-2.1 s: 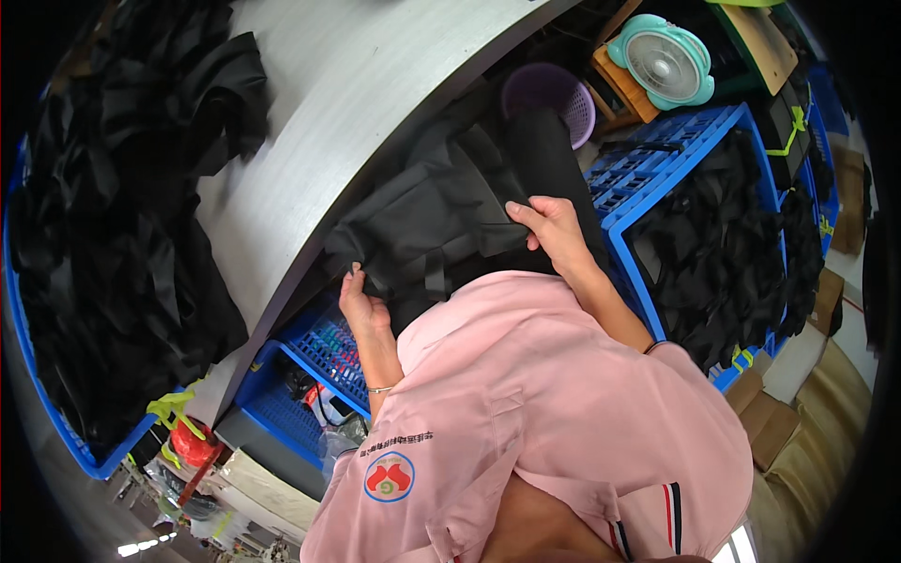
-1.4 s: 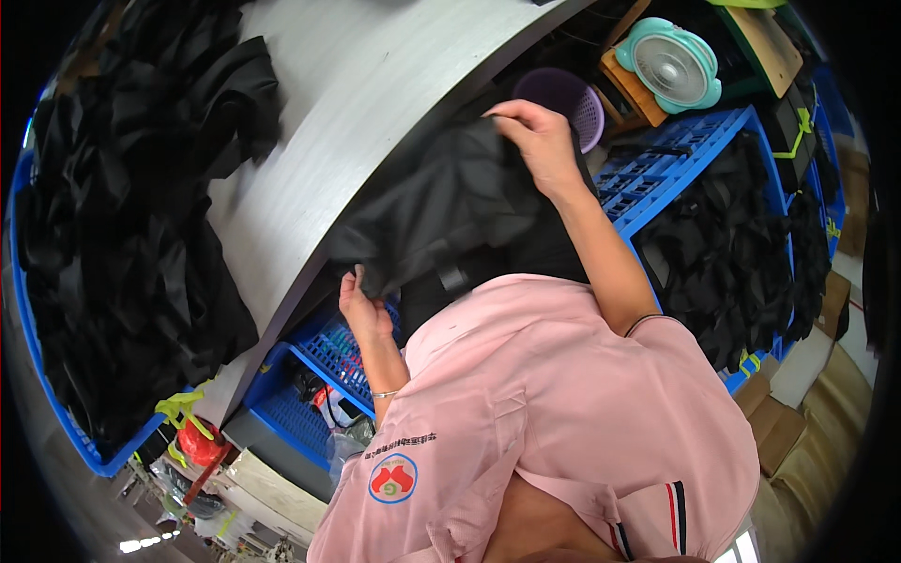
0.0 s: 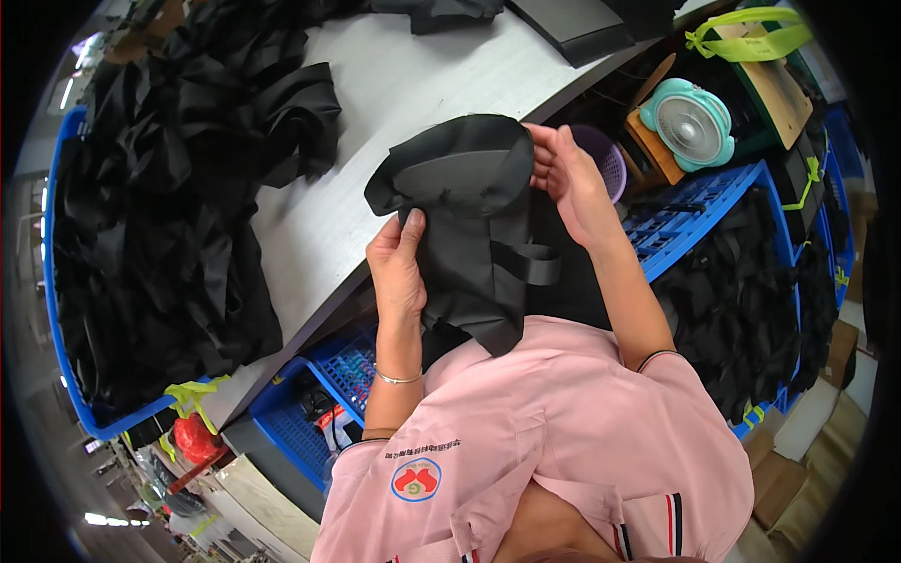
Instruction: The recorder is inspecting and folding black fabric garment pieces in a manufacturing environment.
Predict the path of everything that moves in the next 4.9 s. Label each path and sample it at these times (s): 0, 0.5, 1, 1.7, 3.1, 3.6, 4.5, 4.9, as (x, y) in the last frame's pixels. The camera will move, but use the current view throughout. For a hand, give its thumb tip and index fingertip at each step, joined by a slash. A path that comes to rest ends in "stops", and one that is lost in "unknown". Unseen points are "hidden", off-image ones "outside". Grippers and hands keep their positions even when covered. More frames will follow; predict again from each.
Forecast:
black fabric pouch with strap and insert: (462, 228) (464, 235) (463, 238) (446, 238) (460, 237) (464, 246) (466, 247) (472, 240)
left hand: (418, 215)/(423, 205) (420, 233)/(425, 235) (415, 231)/(407, 220) (405, 174)/(409, 178) (423, 251)/(416, 267) (429, 255)/(432, 241) (430, 255)/(436, 243) (435, 258)/(449, 251)
right hand: (550, 133)/(514, 133) (502, 211)/(493, 204) (491, 215)/(480, 212) (469, 220)/(463, 220) (480, 206)/(477, 203) (480, 225)/(472, 217) (482, 228)/(481, 213) (493, 208)/(490, 208)

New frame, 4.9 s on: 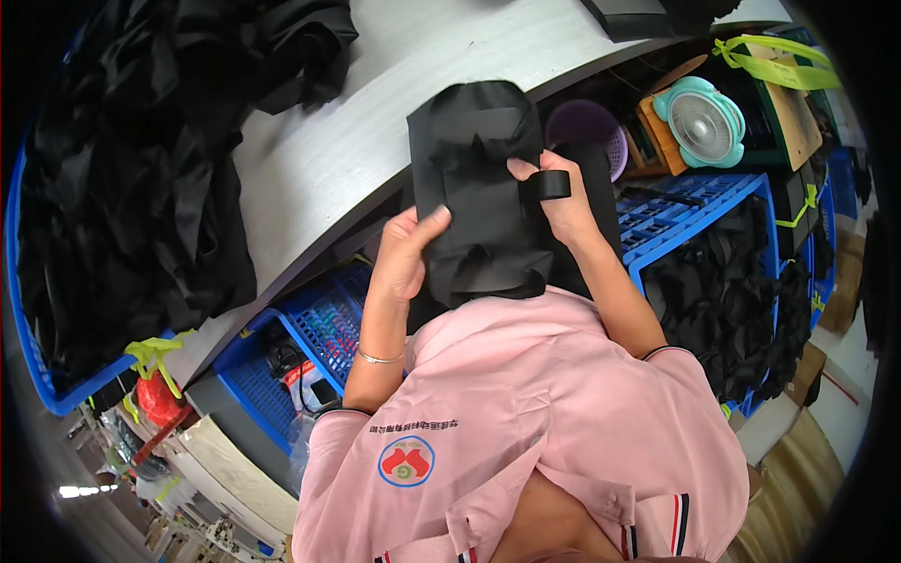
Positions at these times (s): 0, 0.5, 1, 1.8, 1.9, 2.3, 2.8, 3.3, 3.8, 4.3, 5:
black fabric pouch with strap and insert: (481, 194) (473, 189) (480, 169) (761, 246) (769, 267) (728, 254) (747, 335) (739, 333) (741, 265) hidden hidden
black fabric sleeve with strap: (310, 53) (310, 53) (310, 53) (310, 53) (310, 53) (310, 53) (310, 53) (310, 53) (310, 53) (310, 53) (508, 92)
left hand: (439, 208)/(453, 203) (458, 224)/(457, 205) (456, 205)/(457, 179) (521, 226)/(517, 205) (521, 233)/(517, 214) (455, 155)/(456, 141) (364, 108)/(365, 101) (357, 107)/(355, 102) (393, 110)/(393, 104) (336, 94)/(329, 80) (553, 204)/(562, 191)
right hand: (509, 164)/(504, 163) (511, 194)/(519, 195) (532, 218)/(518, 194) (731, 293)/(732, 293) (740, 299)/(742, 303) (687, 247)/(699, 247) (715, 307)/(722, 308) (716, 322)/(719, 325) (711, 298)/(725, 297) (621, 191)/(622, 174) (481, 74)/(474, 61)

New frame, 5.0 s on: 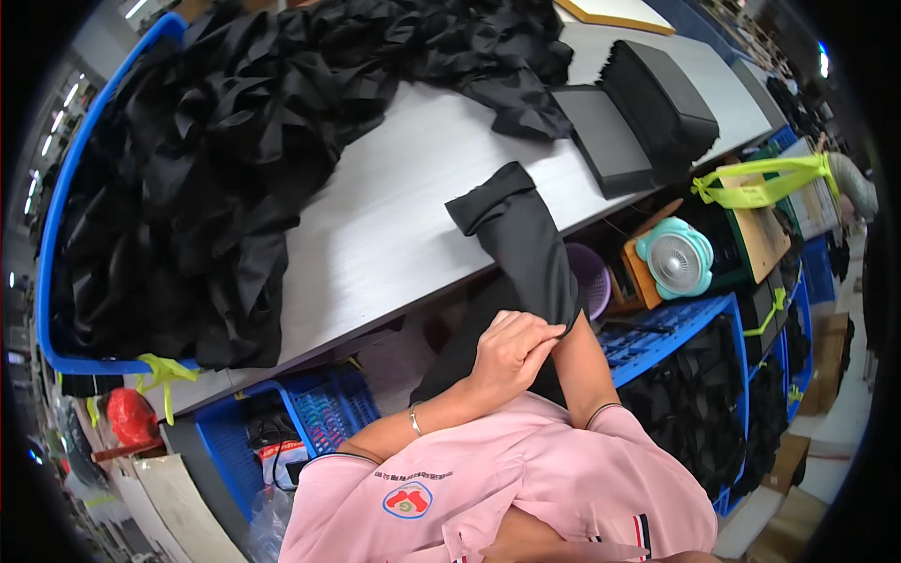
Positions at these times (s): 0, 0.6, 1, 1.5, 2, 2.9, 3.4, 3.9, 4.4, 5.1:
black fabric sleeve with strap: (524, 242) (597, 355) (598, 369) (595, 343) (604, 315) (557, 331) (508, 324) (494, 336) (446, 363) (443, 344)
left hand: (547, 330)/(555, 321) (584, 340)/(582, 303) (580, 322)/(574, 324) (608, 417)/(607, 383) (599, 389)/(618, 369) (583, 265)/(581, 258) (476, 220)/(503, 231) (543, 253)/(540, 226) (478, 275)/(467, 235) (490, 370)/(482, 331)
right hand: (504, 223)/(499, 211) (583, 264)/(573, 244) (592, 290)/(584, 266) (591, 297)/(583, 273) (574, 286)/(569, 259) (561, 266)/(573, 233) (527, 245)/(508, 243) (440, 364)/(437, 362) (518, 330)/(519, 322) (540, 324)/(545, 275)

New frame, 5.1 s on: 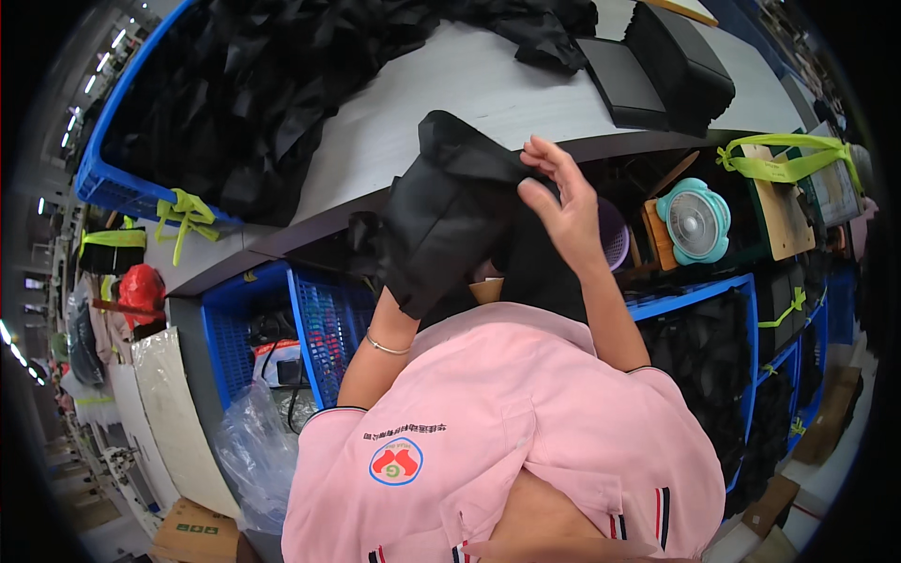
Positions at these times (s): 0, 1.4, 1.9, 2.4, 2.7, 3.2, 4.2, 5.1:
black fabric sleeve with strap: (439, 211) (466, 82) (474, 80) (464, 73) (476, 84) (479, 74) (463, 84) (444, 75)
stiff dark gray insert panel: (622, 79) (622, 79) (622, 79) (622, 79) (622, 79) (622, 79) (617, 74) (517, 132)
left hand: (478, 235)/(474, 193) (430, 110)/(439, 109) (468, 138)/(465, 127) (419, 110)/(413, 103) (454, 121)/(434, 108) (450, 110)/(445, 104) (443, 127)/(431, 114) (517, 165)/(540, 164)
right hand: (525, 181)/(533, 140) (474, 131)/(477, 121) (477, 118)/(486, 121) (536, 103)/(535, 94) (522, 114)/(530, 104) (513, 115)/(523, 100) (604, 98)/(619, 90) (547, 203)/(547, 196)

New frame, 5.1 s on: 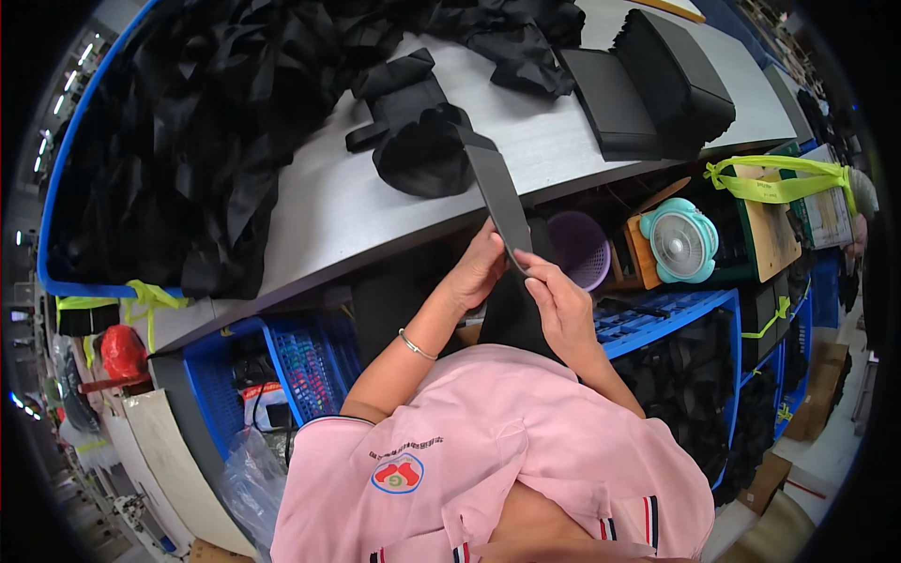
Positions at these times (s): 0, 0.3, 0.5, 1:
stiff dark gray insert panel: (498, 197) (477, 238) (450, 233) (479, 225)
left hand: (497, 235)/(521, 213) (493, 239)/(498, 220) (470, 233)/(472, 216) (438, 209)/(429, 193)
right hand: (531, 276)/(531, 267) (522, 284)/(526, 279) (519, 305)/(527, 273) (501, 259)/(499, 229)

